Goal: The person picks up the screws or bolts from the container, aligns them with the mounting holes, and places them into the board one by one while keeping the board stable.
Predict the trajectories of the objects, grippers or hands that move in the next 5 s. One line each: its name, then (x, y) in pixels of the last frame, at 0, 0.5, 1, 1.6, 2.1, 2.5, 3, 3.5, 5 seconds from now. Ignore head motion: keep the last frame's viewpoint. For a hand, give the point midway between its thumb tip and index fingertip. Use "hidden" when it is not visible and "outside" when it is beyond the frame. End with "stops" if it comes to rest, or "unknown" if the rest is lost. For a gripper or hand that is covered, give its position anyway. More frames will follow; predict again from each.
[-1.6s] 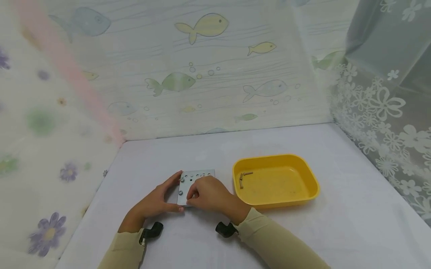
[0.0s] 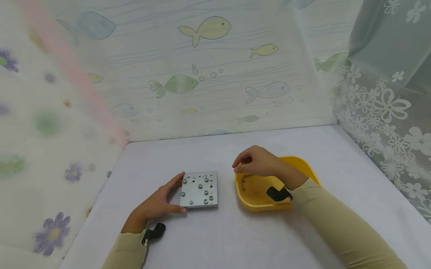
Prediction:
short silver screw: (243, 179) (243, 179) (243, 179) (242, 179) (244, 176) (240, 168) (233, 166) (225, 174) (209, 183)
right hand: (233, 170) (240, 175) (241, 180) (243, 180) (243, 177) (239, 170) (232, 165) (224, 172) (207, 183)

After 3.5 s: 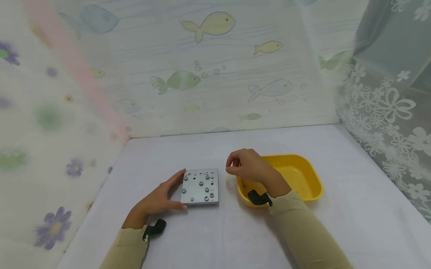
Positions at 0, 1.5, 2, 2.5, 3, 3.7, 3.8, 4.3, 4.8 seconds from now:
short silver screw: (226, 172) (210, 181) stops
right hand: (226, 170) (208, 181) (209, 182) (210, 182) stops

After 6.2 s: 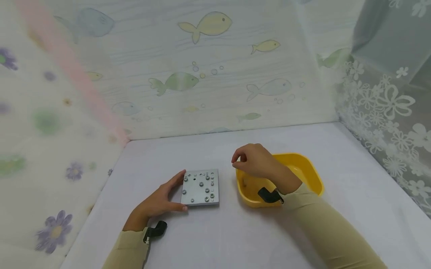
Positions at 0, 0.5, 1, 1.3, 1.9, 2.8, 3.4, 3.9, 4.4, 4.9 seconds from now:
long silver screw: (254, 172) (254, 172) (254, 172) (254, 171) (254, 175) (249, 176) (242, 167) (226, 160) (204, 167) (196, 173)
right hand: (231, 166) (247, 164) (253, 170) (251, 173) (252, 176) (249, 175) (242, 163) (226, 157) (205, 163) (197, 169)

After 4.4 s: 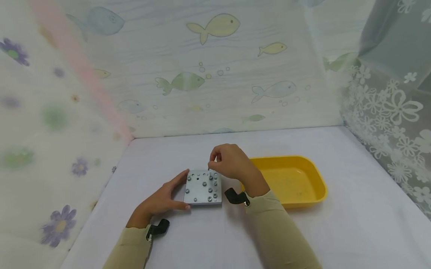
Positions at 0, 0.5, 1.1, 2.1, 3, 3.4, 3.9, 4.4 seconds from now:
long silver screw: (209, 167) (200, 174) (197, 177) stops
right hand: (210, 163) (201, 170) (197, 174) (197, 177) (198, 179) (200, 178) (210, 179) (234, 178)

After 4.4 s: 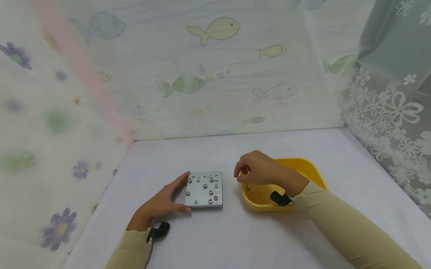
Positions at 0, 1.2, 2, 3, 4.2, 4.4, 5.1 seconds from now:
silver screw: (248, 186) (248, 186) (248, 187) (249, 187) hidden hidden (249, 176)
right hand: (235, 180) (249, 188) (248, 189) (247, 189) (251, 186) (250, 185) (252, 179)

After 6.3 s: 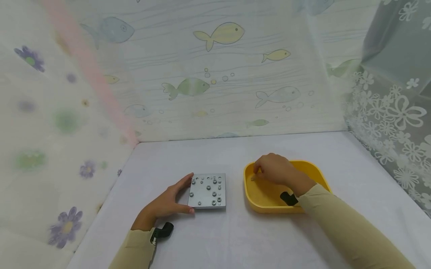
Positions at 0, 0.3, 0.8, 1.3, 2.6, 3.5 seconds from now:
silver screw: (255, 176) (253, 172) (245, 159) (230, 158) (218, 176) (219, 177)
right hand: (253, 176) (252, 171) (245, 158) (230, 157) (217, 174) (218, 178)

